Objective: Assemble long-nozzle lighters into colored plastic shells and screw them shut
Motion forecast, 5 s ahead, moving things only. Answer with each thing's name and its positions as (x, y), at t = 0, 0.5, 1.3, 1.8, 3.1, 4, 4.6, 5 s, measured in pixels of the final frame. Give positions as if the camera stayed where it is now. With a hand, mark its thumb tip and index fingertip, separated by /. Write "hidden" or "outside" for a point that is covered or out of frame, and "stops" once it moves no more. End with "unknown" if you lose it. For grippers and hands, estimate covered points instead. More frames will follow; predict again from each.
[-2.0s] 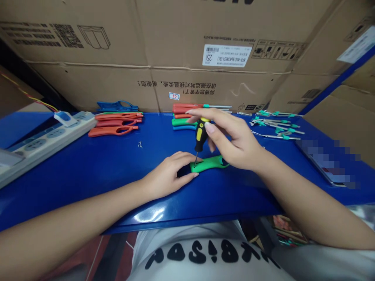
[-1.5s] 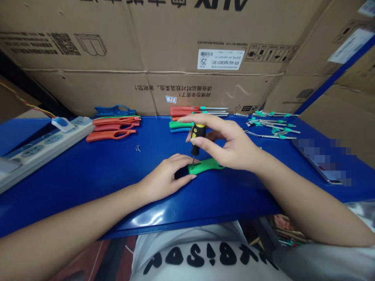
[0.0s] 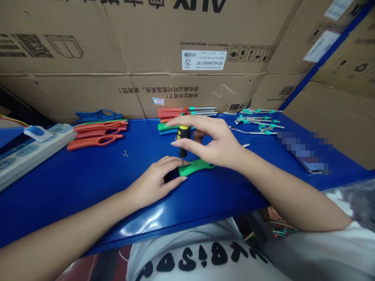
black and yellow screwdriver: (183, 143) (188, 144) (189, 145) (180, 142) (181, 146) (193, 144) (247, 99) (248, 103)
green long-nozzle lighter: (203, 165) (204, 165) (203, 165) (197, 165) (198, 166) (204, 166) (199, 153) (187, 118)
left hand: (187, 177)/(191, 167) (187, 177)/(191, 167) (187, 178)/(191, 167) (186, 178)/(191, 167) (186, 178)/(191, 166) (188, 177)/(188, 169) (170, 161)/(176, 156) (166, 126)/(168, 117)
right hand: (178, 143)/(169, 126) (174, 149)/(172, 125) (176, 145)/(173, 130) (182, 135)/(169, 122) (184, 140)/(166, 129) (172, 147)/(177, 134) (238, 97)/(242, 98) (239, 102)/(244, 102)

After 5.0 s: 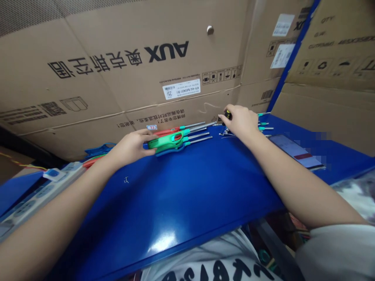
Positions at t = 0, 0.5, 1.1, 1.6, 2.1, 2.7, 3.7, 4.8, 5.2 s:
black and yellow screwdriver: (227, 116) (219, 133) (219, 134) (218, 133) hidden hidden (216, 138) stops
red lighter shell half: hidden hidden hidden hidden hidden (109, 154) (175, 182) (184, 182) (179, 187)
red lighter shell half: hidden hidden hidden hidden hidden (109, 151) (174, 178) (175, 174) (174, 172)
left hand: (158, 150)/(160, 141) (160, 148)/(162, 142) (160, 148)/(161, 144) (158, 147)/(156, 140) (112, 156)/(111, 151) (113, 156)/(110, 158) (175, 187)/(177, 173) (168, 183)/(170, 177) (171, 181)/(171, 172)
right hand: (220, 116)/(226, 115) (217, 138)/(221, 133) (215, 139)/(221, 135) (217, 135)/(222, 131) (208, 130)/(216, 136) (190, 147)/(202, 155) (191, 184)/(192, 177) (194, 167)/(197, 170) (193, 178)/(203, 176)

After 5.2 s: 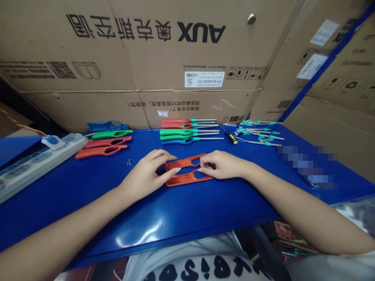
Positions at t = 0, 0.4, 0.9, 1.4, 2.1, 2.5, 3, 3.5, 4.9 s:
metal nozzle with wires and teal collar: hidden hidden hidden (252, 130) (202, 153) (203, 152) (203, 152) (203, 166) (205, 157)
left hand: (179, 171)/(179, 163) (183, 190)/(189, 173) (180, 183)/(188, 174) (181, 184)/(185, 176) (174, 182)/(177, 176) (175, 165)/(168, 163) (183, 175)/(182, 174) (174, 162)/(172, 164) (182, 173)/(184, 174)
right hand: (200, 172)/(210, 172) (221, 141)/(217, 142) (251, 143)/(248, 140) (252, 134)/(251, 133) (204, 156)/(201, 153) (205, 156)/(204, 153) (204, 156)/(204, 155) (204, 170)/(204, 169) (207, 159)/(206, 159)

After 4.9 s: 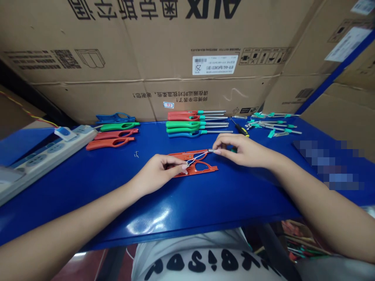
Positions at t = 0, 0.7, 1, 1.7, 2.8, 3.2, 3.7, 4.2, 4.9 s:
red lighter shell half: (193, 169) (192, 169) (192, 170) (190, 170) (189, 171) (188, 171) (189, 172) (186, 172) (187, 175)
metal nozzle with wires and teal collar: (213, 151) (218, 166) (217, 168) (214, 169) stops
left hand: (189, 167)/(191, 168) (190, 169)/(193, 168) (188, 170)/(192, 168) (187, 167)/(191, 169) (185, 168)/(191, 169) (187, 173)/(188, 171) (183, 179)/(190, 166) (181, 176)/(188, 162) (189, 181)/(195, 169)
right hand: (216, 152)/(214, 153) (221, 171)/(222, 169) (219, 172)/(223, 170) (211, 172)/(223, 167) (207, 171)/(221, 167) (206, 172)/(220, 167) (207, 171)/(220, 167) (209, 171)/(220, 167) (203, 168)/(202, 172)

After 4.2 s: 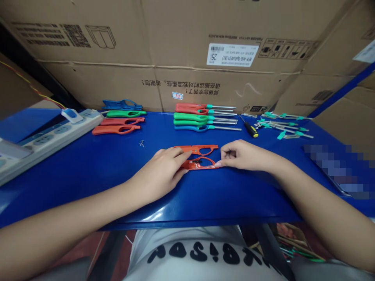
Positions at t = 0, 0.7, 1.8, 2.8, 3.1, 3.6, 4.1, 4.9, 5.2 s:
left hand: (185, 168)/(194, 155) (194, 174)/(200, 163) (190, 177)/(204, 173) (189, 179)/(203, 175) (189, 180)/(202, 176) (190, 179)/(203, 175) (191, 180)/(204, 176) (186, 174)/(201, 172) (185, 170)/(202, 168)
right hand: (214, 166)/(226, 164) (209, 163)/(207, 166) (216, 171)/(212, 171) (212, 172)/(212, 171) (212, 172)/(211, 171) (212, 171)/(211, 171) (214, 170)/(212, 170) (215, 174)/(211, 172) (212, 166)/(209, 167)

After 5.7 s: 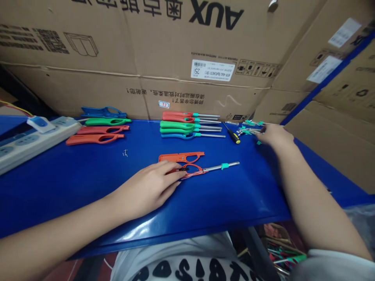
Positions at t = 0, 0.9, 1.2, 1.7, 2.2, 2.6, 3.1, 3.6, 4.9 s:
red lighter shell half: (184, 172) (184, 172) (184, 171) (183, 173) (182, 173) (182, 174) (178, 176) (177, 176) (175, 177)
metal nozzle with wires and teal collar: (214, 168) (215, 168) (214, 168) (215, 168) (214, 168) (214, 168) (207, 167) hidden (228, 159)
small teal plastic trigger: hidden (214, 143) (216, 142) (220, 152) (218, 155) (215, 152) (189, 170) (188, 171) (185, 173)
left hand: (177, 181)/(189, 176) (178, 180)/(190, 175) (177, 180)/(189, 175) (178, 179)/(188, 172) (177, 179)/(187, 174) (177, 179)/(187, 170) (175, 180)/(183, 172) (177, 179)/(184, 175) (176, 180)/(183, 170)

